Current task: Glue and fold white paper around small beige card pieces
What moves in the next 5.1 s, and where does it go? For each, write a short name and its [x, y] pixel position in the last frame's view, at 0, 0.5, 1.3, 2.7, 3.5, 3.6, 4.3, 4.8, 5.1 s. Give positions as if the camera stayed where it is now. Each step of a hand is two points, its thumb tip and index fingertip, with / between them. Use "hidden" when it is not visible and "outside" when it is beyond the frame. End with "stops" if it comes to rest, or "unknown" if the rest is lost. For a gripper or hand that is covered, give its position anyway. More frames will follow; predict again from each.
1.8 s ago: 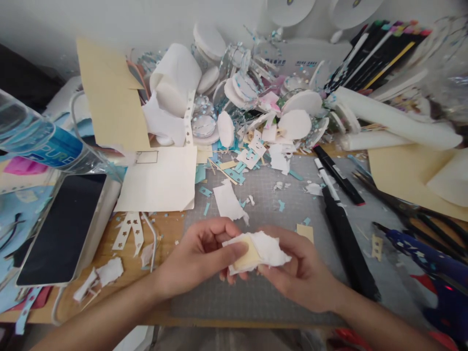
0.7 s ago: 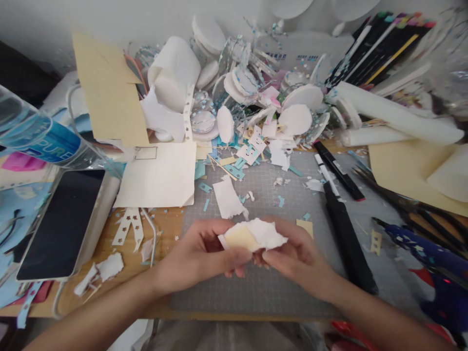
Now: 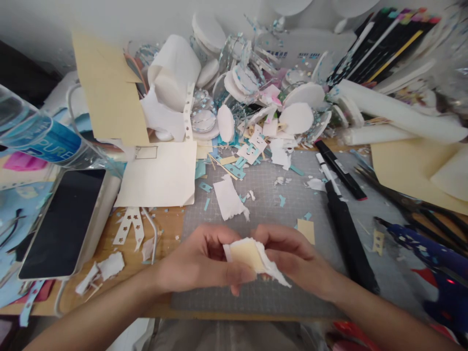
white paper with beige card piece: [252, 258] [248, 261] [249, 254] [249, 249] [249, 240] [249, 240] [253, 245] stops
left hand: [262, 279]/[250, 284] [262, 287]/[246, 278] [262, 290]/[250, 267] [255, 246]/[254, 257] [249, 244]/[255, 241] [246, 241]/[253, 239] [246, 247]/[254, 249] stops
right hand: [261, 253]/[260, 262] [254, 252]/[263, 261] [260, 250]/[275, 263] [259, 252]/[271, 269] [264, 246]/[269, 239] [267, 251]/[269, 253] [260, 262]/[258, 261] unknown

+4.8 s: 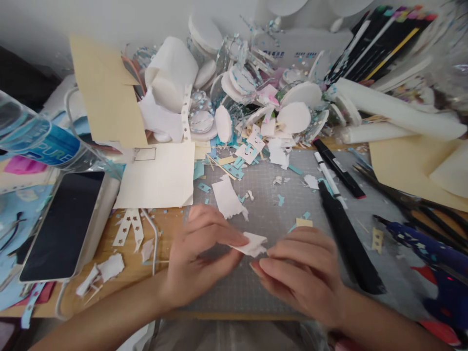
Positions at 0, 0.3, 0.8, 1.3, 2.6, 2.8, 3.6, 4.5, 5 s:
left hand: [245, 247]/[249, 245] [245, 247]/[250, 248] [242, 243]/[248, 243] [242, 241]/[248, 239] [243, 241]/[249, 240] [243, 241]/[249, 239] [245, 238]/[259, 241] [245, 240]/[258, 237] [247, 247]/[257, 248]

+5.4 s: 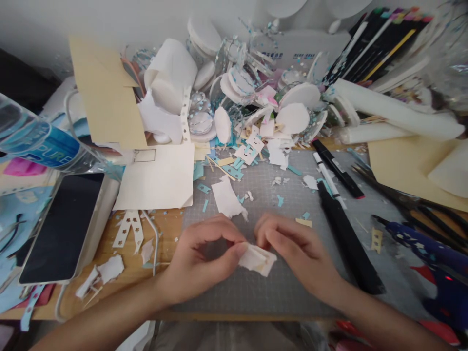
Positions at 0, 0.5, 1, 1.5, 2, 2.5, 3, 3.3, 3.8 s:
white paper with beige card piece: [257, 259] [252, 255] [246, 248] [239, 260] [243, 248] [243, 248] [243, 248] [246, 244] [263, 294]
left hand: [248, 243]/[247, 254] [245, 242]/[246, 254] [235, 232]/[238, 246] [228, 249]/[227, 260] unknown
right hand: [265, 233]/[265, 252] [254, 247]/[259, 254] [280, 230]/[281, 228] unknown

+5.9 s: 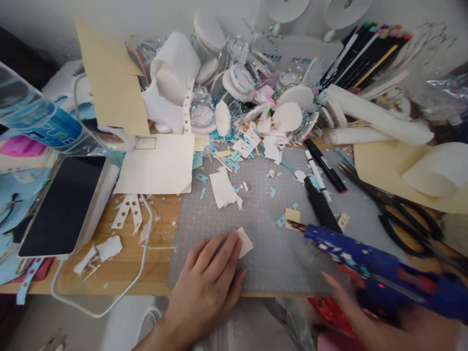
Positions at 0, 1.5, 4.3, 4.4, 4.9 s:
white paper with beige card piece: [244, 243] [242, 243] [258, 249] [262, 247] [248, 210]
blue hot glue gun: hidden [307, 253] [392, 238] stops
left hand: [240, 267]/[243, 242] [235, 263]/[242, 242] [262, 254]/[253, 250] [269, 255]/[253, 244] [239, 200]/[239, 207]

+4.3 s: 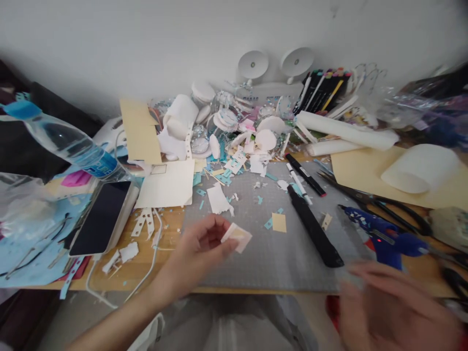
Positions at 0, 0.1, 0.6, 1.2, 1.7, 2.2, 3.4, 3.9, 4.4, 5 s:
white paper with beige card piece: [237, 238] [235, 232] [229, 209] [221, 242] [222, 242] [219, 244] [217, 248] [218, 250] [221, 249] [222, 246]
left hand: [238, 240]/[233, 239] [237, 235]/[229, 230] [221, 202]/[223, 208] [222, 230]/[222, 233] [222, 227]/[223, 234] [224, 230]/[221, 236] [223, 235]/[220, 242] [223, 239]/[219, 242] [224, 238]/[223, 239] [225, 228]/[224, 238]

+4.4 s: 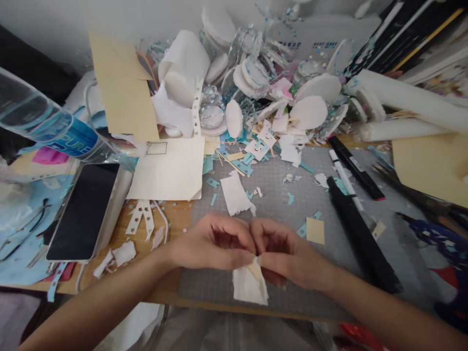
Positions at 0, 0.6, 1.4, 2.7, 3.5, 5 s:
white paper with beige card piece: [250, 283] [252, 278] [255, 271] [254, 265] [253, 261] [251, 242]
left hand: [252, 263]/[253, 267] [257, 252]/[254, 264] [261, 251]/[262, 260] [261, 241]/[254, 254] [256, 239]/[259, 252] [260, 246]/[250, 258]
right hand: [252, 261]/[264, 252] [253, 264]/[271, 244] [254, 255]/[273, 242] [257, 261]/[263, 282] [251, 263]/[267, 273] [257, 256]/[263, 270]

